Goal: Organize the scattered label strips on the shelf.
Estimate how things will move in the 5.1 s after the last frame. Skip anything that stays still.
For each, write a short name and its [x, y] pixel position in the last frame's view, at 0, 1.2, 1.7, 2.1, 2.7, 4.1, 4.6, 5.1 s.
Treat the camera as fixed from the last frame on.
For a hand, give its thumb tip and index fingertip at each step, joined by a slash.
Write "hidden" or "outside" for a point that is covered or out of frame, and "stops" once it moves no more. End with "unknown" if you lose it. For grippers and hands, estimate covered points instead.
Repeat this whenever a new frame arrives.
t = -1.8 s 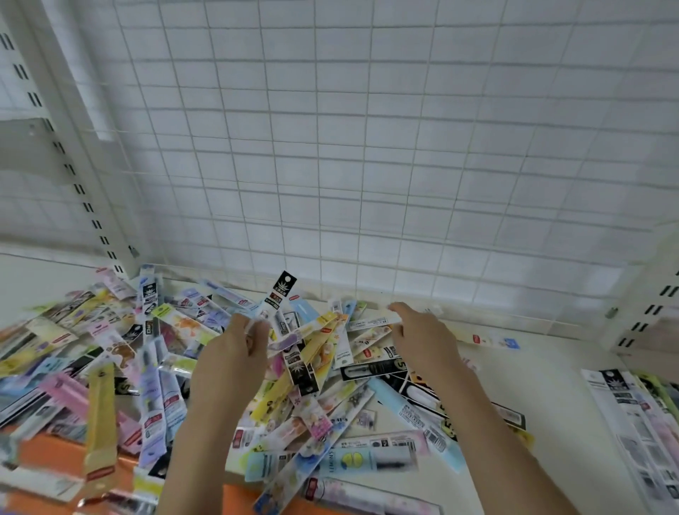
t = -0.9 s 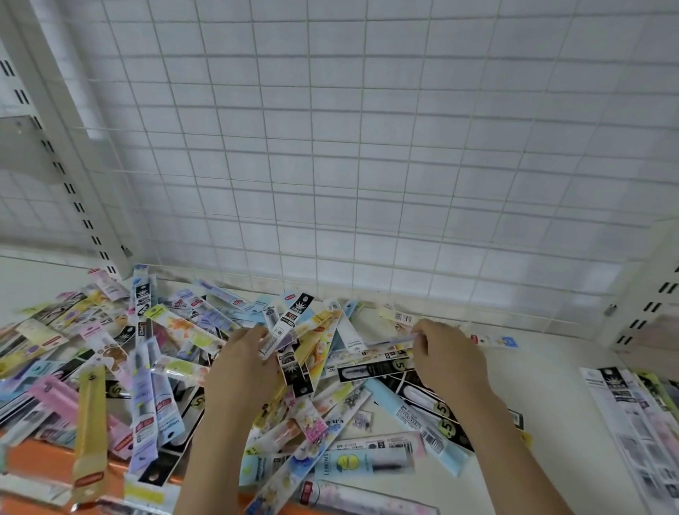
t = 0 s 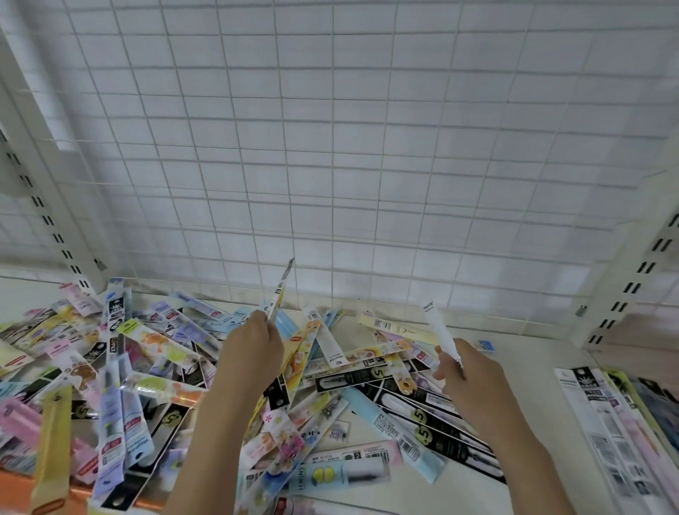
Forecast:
bunch of yellow and black label strips: [277, 298] [363, 271] [324, 268] [310, 261] [297, 291] [362, 355] [343, 334] [335, 332]
bunch of white and pastel label strips: [443, 334] [451, 318] [406, 324] [413, 331] [435, 337] [467, 328] [421, 344] [488, 336]
left hand: [265, 319]/[265, 338] [335, 295]/[339, 287] [298, 288]/[304, 278] [300, 287]/[300, 290] [291, 303]/[295, 292] [350, 369]/[348, 348] [336, 349]/[329, 356] [328, 350]/[320, 370]
right hand: [445, 356]/[440, 368] [455, 334]/[453, 342] [417, 338]/[412, 331] [415, 337]/[421, 347] [437, 353]/[439, 357] [469, 347]/[468, 358] [431, 354]/[434, 359] [488, 347]/[491, 370]

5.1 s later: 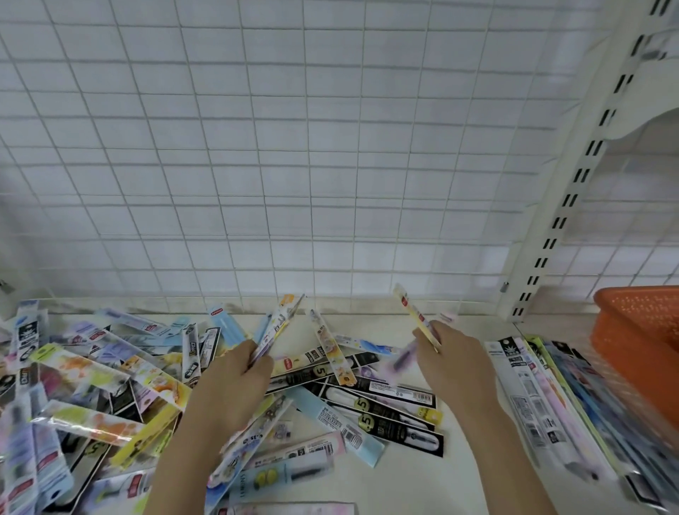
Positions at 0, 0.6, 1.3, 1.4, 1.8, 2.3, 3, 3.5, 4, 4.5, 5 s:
bunch of yellow and black label strips: [272, 332] [311, 323] [341, 318] [336, 311] [283, 299] [255, 334] [264, 348] [278, 341] [322, 358] [262, 344] [229, 356]
bunch of white and pastel label strips: [419, 320] [442, 342] [461, 345] [458, 341] [411, 335] [376, 343] [423, 341] [462, 351] [441, 356] [385, 365] [376, 366]
white strip with blue tip: [364, 345] [364, 345] [364, 345] [364, 345] [364, 345] [354, 349] [457, 337] hidden hidden hidden hidden
left hand: [265, 351]/[257, 373] [307, 333]/[292, 353] [332, 328]/[320, 341] [328, 315]/[310, 329] [292, 314]/[264, 335] [250, 350]/[243, 354] [268, 369]/[262, 381] [275, 360]/[267, 364] [305, 376]/[302, 387] [253, 360]/[245, 388] [242, 369]/[217, 388]
right hand: [420, 330]/[423, 350] [448, 361]/[449, 342] [463, 357]/[457, 357] [457, 351]/[453, 354] [422, 351]/[418, 358] [392, 354]/[387, 351] [417, 360]/[428, 341] [459, 377]/[447, 361] [431, 377]/[436, 387] [384, 374]/[392, 385] [380, 378]/[386, 380]

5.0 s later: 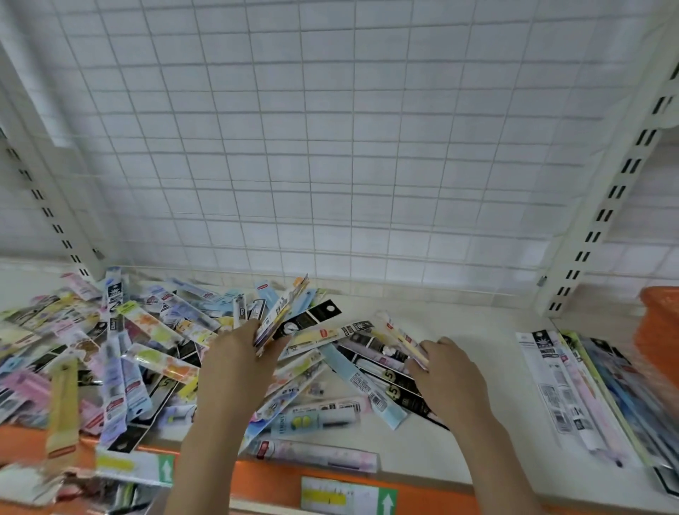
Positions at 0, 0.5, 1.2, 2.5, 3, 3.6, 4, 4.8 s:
bunch of yellow and black label strips: [276, 316] [307, 324] [291, 362] [244, 356] [251, 351] [276, 347] [279, 352] [290, 355]
bunch of white and pastel label strips: [405, 342] [448, 340] [399, 378] [414, 315] [399, 326] [430, 309] [426, 320] [403, 337]
left hand: [286, 328]/[265, 343] [306, 332]/[297, 343] [300, 375]/[282, 386] [249, 371]/[229, 401] [258, 365]/[239, 397] [282, 365]/[265, 359] [283, 369]/[263, 381] [264, 371]/[259, 397]
right hand: [408, 352]/[414, 356] [453, 354]/[464, 362] [402, 399]/[412, 381] [433, 339]/[430, 331] [395, 352]/[414, 349] [440, 323]/[444, 335] [434, 346]/[444, 336] [413, 359]/[418, 362]

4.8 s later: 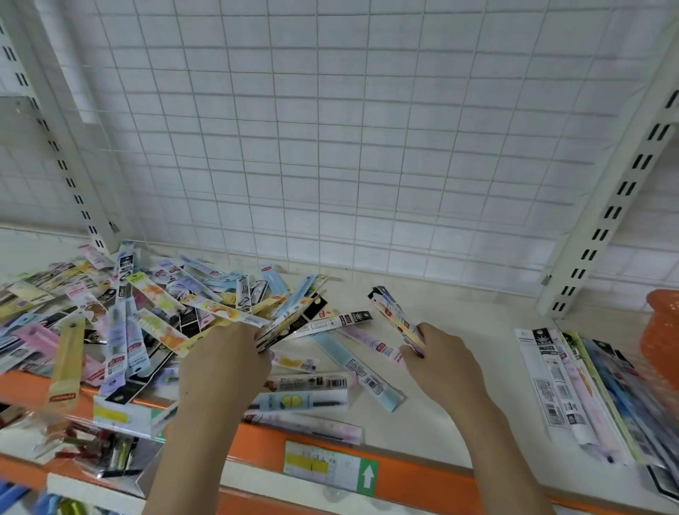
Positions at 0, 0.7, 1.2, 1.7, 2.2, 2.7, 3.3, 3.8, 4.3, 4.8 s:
bunch of yellow and black label strips: [284, 325] [339, 319] [357, 297] [360, 288] [382, 290] [391, 292] [327, 275] [245, 299] [271, 322] [300, 354]
bunch of white and pastel label strips: [399, 321] [420, 324] [434, 323] [443, 324] [490, 305] [488, 308] [444, 317] [367, 326] [351, 331] [403, 308]
light blue barcode strip: [361, 372] [361, 372] [361, 372] [361, 372] [361, 372] [361, 372] [361, 372] [361, 372] [341, 349] [381, 312]
left hand: [259, 339]/[251, 360] [316, 334]/[323, 334] [360, 311]/[345, 348] [369, 305]/[364, 340] [389, 307]/[403, 320] [412, 314]/[415, 327] [338, 288]/[341, 292] [270, 310]/[249, 325] [268, 335]/[263, 314] [288, 371]/[292, 364]
right hand: [408, 343]/[412, 346] [428, 344]/[433, 351] [440, 344]/[442, 348] [448, 347]/[455, 354] [480, 323]/[497, 348] [479, 327]/[492, 351] [439, 333]/[447, 352] [369, 348]/[379, 364] [352, 355]/[365, 356] [409, 325]/[411, 331]

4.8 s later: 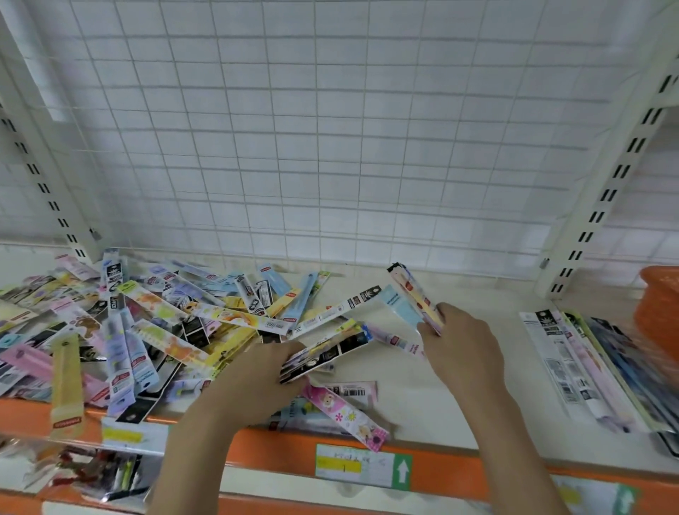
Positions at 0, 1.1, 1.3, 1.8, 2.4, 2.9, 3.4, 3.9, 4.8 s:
bunch of yellow and black label strips: [318, 355] [320, 278] [340, 284] [346, 316] [394, 299] [422, 320] [486, 341] [510, 360] [514, 350]
bunch of white and pastel label strips: [418, 301] [493, 292] [516, 298] [496, 322] [579, 306] [589, 353] [594, 362] [598, 343] [561, 335]
bunch of black-white and blue label strips: hidden [302, 329] [302, 329] [302, 329] [302, 329] [302, 329] [302, 329] [302, 329] [326, 336]
left hand: [308, 372]/[311, 365] [348, 288]/[350, 305] [379, 291]/[383, 302] [387, 325]/[383, 328] [420, 309]/[420, 329] [455, 331]/[448, 347] [521, 355]/[505, 346] [508, 332]/[490, 356] [223, 337]/[227, 339]
right hand: [426, 317]/[428, 322] [485, 320]/[490, 289] [490, 316]/[499, 320] [461, 336]/[476, 343] [558, 320]/[590, 342] [561, 342]/[603, 314] [593, 332]/[588, 338] [580, 332]/[576, 343] [338, 323]/[330, 319]

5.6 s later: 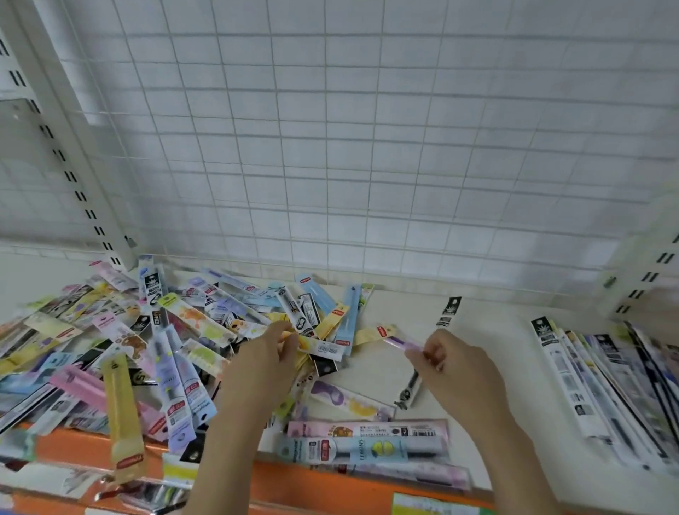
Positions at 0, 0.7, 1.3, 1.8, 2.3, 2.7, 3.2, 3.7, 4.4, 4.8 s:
orange-topped patterned label strips: [297, 340] [263, 276] [228, 286] [218, 278] [277, 280] [273, 284] [219, 260] [184, 275] [281, 314] [276, 342]
bunch of black-white and blue label strips: [429, 353] [387, 291] [368, 308] [376, 299] [380, 291] [376, 288] [343, 287] [325, 300] [416, 316] [427, 325]
pink and lilac label strip: [405, 345] [483, 375] stops
left hand: [295, 328]/[294, 316] [266, 308]/[272, 313] [219, 314]/[217, 290] [214, 290]/[208, 306] [251, 293]/[248, 289] [238, 297]/[244, 293] [211, 284]/[201, 290] [180, 293]/[168, 312] [287, 327]/[255, 353] [274, 357]/[251, 393]
right hand: [411, 348]/[425, 360] [382, 311]/[393, 325] [361, 316]/[344, 303] [358, 309]/[370, 313] [352, 303]/[366, 318] [336, 300]/[344, 315] [318, 301]/[319, 321] [305, 312]/[317, 314] [390, 335]/[404, 349] [413, 364]/[447, 333]

